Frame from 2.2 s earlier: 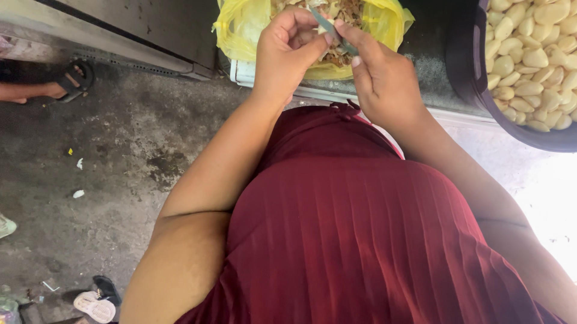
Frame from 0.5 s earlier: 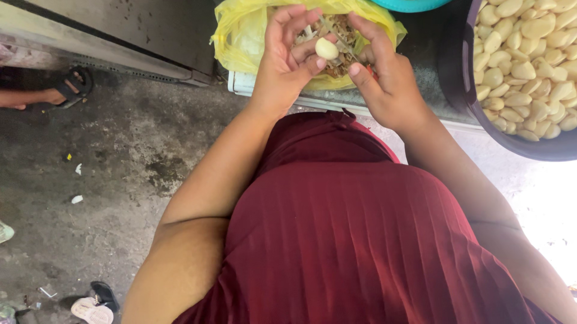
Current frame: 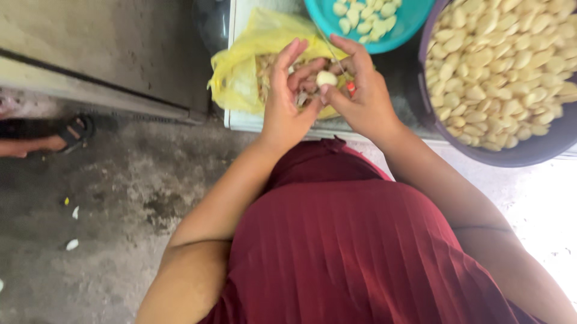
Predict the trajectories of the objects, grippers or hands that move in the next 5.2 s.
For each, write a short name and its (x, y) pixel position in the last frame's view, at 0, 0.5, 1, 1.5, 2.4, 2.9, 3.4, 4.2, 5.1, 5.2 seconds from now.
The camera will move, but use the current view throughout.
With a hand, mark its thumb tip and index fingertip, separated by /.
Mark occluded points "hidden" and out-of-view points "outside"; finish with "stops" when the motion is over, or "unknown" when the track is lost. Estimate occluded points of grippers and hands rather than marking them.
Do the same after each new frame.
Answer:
small knife with orange handle: (343, 71) (386, 77) (526, 72) (548, 58) (403, 121) (369, 124) (375, 108) (373, 118) (373, 116) (373, 112)
garlic clove: hidden hidden hidden hidden (383, 97) (355, 101) (357, 101) (353, 100) stops
left hand: (325, 96)/(297, 43) (334, 85)/(334, 50) (457, 49)/(464, 37) (445, 38)/(454, 30) (380, 110)/(382, 91) (354, 115)/(347, 94) (359, 112)/(348, 96) (355, 110)/(345, 98) stops
right hand: (324, 90)/(335, 38) (374, 106)/(409, 37) (501, 92)/(550, 37) (520, 82)/(567, 25) (412, 131)/(404, 87) (381, 136)/(367, 98) (388, 122)/(367, 99) (380, 127)/(363, 100) (382, 127)/(371, 101) (380, 122)/(365, 99)

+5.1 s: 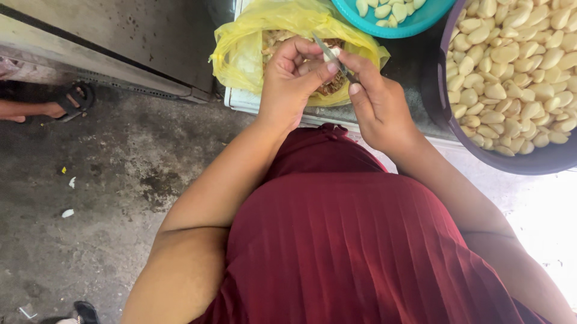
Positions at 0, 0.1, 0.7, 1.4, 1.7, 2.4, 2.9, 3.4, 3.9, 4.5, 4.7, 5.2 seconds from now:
small knife with orange handle: (346, 73) (348, 72) (351, 73) (346, 78) (346, 79) (344, 79) (349, 75) (354, 60) (348, 62) (334, 66) (339, 70) (338, 65)
garlic clove: (331, 57) (330, 57) (331, 57) (331, 56) (330, 55) (332, 56) (331, 58) (321, 64) (318, 60) (321, 59) (322, 60) (318, 55)
left hand: (329, 69)/(318, 54) (330, 69)/(319, 53) (328, 67)/(321, 53) (324, 64)/(330, 50) (323, 66)/(327, 51) (321, 65)/(329, 49) (323, 65)/(329, 54) (314, 68)/(322, 54) (316, 65)/(318, 49) (318, 64)/(316, 51) (319, 65)/(317, 52) (313, 61)/(317, 45)
right hand: (355, 87)/(346, 56) (354, 84)/(342, 57) (357, 82)/(343, 57) (353, 91)/(344, 59) (355, 90)/(344, 61) (355, 92)/(344, 59) (360, 84)/(347, 61) (362, 70)/(350, 42) (352, 69)/(342, 44) (343, 77)/(331, 51) stops

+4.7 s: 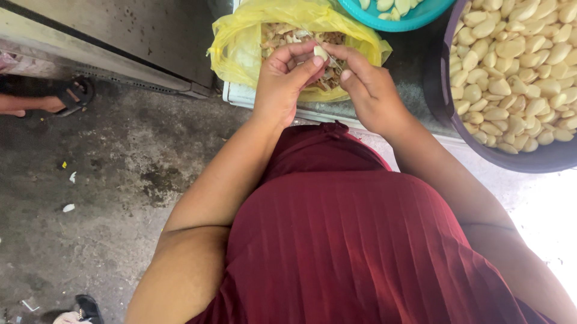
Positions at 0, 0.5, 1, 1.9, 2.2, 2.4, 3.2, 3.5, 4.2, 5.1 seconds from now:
small knife with orange handle: (337, 65) (336, 60) (337, 61) (344, 60) (343, 59) (343, 58) (344, 62) (345, 62) (351, 58) (348, 48)
garlic clove: (320, 54) (316, 49) (315, 51) (326, 52) (324, 51) (323, 50) (324, 52) (321, 54) (322, 54) (321, 72)
left hand: (317, 60)/(315, 46) (311, 56)/(315, 39) (313, 56)/(312, 44) (321, 56)/(323, 44) (320, 56)/(323, 42) (320, 55)/(323, 40) (322, 62)/(322, 45) (318, 59)/(313, 37) (314, 61)/(315, 28) (316, 80)/(316, 46)
right hand: (343, 72)/(327, 46) (344, 70)/(327, 46) (344, 69)/(328, 50) (352, 67)/(335, 47) (352, 66)/(337, 46) (352, 65)/(337, 46) (351, 71)/(335, 47) (356, 68)/(338, 53) (362, 65)/(343, 47) (357, 59)/(352, 39)

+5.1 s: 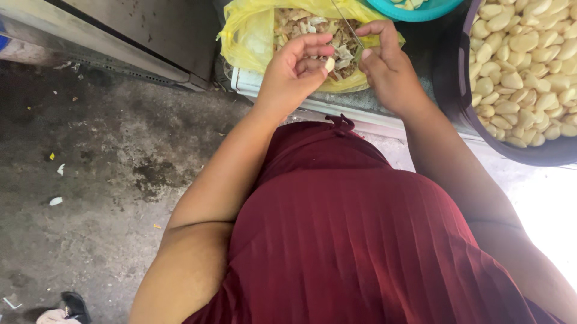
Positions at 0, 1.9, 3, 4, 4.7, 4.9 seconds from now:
small knife with orange handle: (358, 41) (557, 113) (351, 84) (312, 93) (324, 92) (326, 84)
garlic clove: hidden hidden (331, 62) (297, 82) (292, 85) (290, 82)
left hand: (324, 73)/(326, 37) outside (318, 64)/(336, 48) (290, 88)/(300, 69) (292, 95)/(291, 69) (288, 95)/(284, 56)
right hand: (366, 53)/(362, 32) (535, 134)/(574, 81) (358, 98)/(345, 61) (320, 105)/(310, 77) (329, 103)/(315, 79) (334, 94)/(321, 70)

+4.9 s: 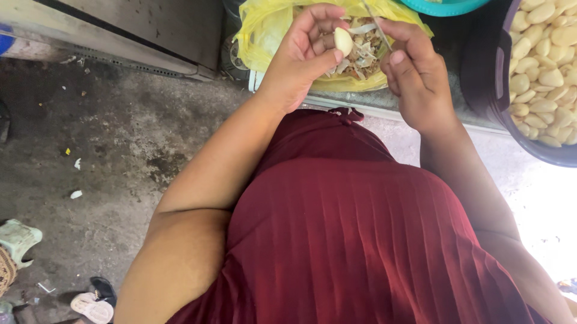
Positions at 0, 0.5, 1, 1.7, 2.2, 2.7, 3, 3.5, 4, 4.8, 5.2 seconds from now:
small knife with orange handle: (385, 41) (371, 38) (383, 34) (501, 96) outside outside outside (512, 61) (462, 77) (452, 74) (452, 74)
garlic clove: (343, 41) (335, 35) (332, 26) hidden hidden hidden hidden hidden hidden hidden hidden
garlic clove: hidden hidden hidden hidden hidden hidden hidden (458, 54) (428, 46) (425, 48) (429, 51)
left hand: (340, 55)/(338, 13) (325, 44)/(334, 2) (332, 43)/outside (460, 26)/outside unknown
right hand: (394, 52)/(381, 26) (383, 51)/(379, 27) (387, 46)/(382, 14) (480, 119)/(510, 67) (556, 119)/outside (570, 112)/outside (567, 84)/outside (488, 75)/(508, 20) (467, 90)/(471, 37) (457, 87)/(455, 38) (457, 85)/(455, 42)

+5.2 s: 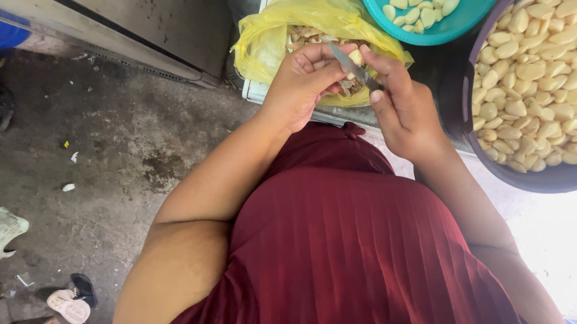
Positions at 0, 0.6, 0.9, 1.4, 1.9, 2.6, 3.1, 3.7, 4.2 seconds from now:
small knife with orange handle: (370, 82) (369, 74) (376, 56) (364, 76) (365, 71) (362, 69) stops
left hand: (344, 65)/(353, 51) (344, 67)/(351, 68) (344, 63)/(354, 54) (340, 61)/(343, 47) (346, 68)/(347, 59) (347, 68)/(347, 60) (348, 72)/(346, 65) (341, 62)/(349, 53) (342, 64)/(347, 58)
right hand: (375, 93)/(369, 53) (372, 82)/(371, 59) (383, 73)/(375, 46) (371, 89)/(368, 49) (371, 83)/(364, 55) (366, 79)/(368, 47) (361, 75)/(364, 57) (366, 82)/(366, 52) (364, 76)/(360, 49)

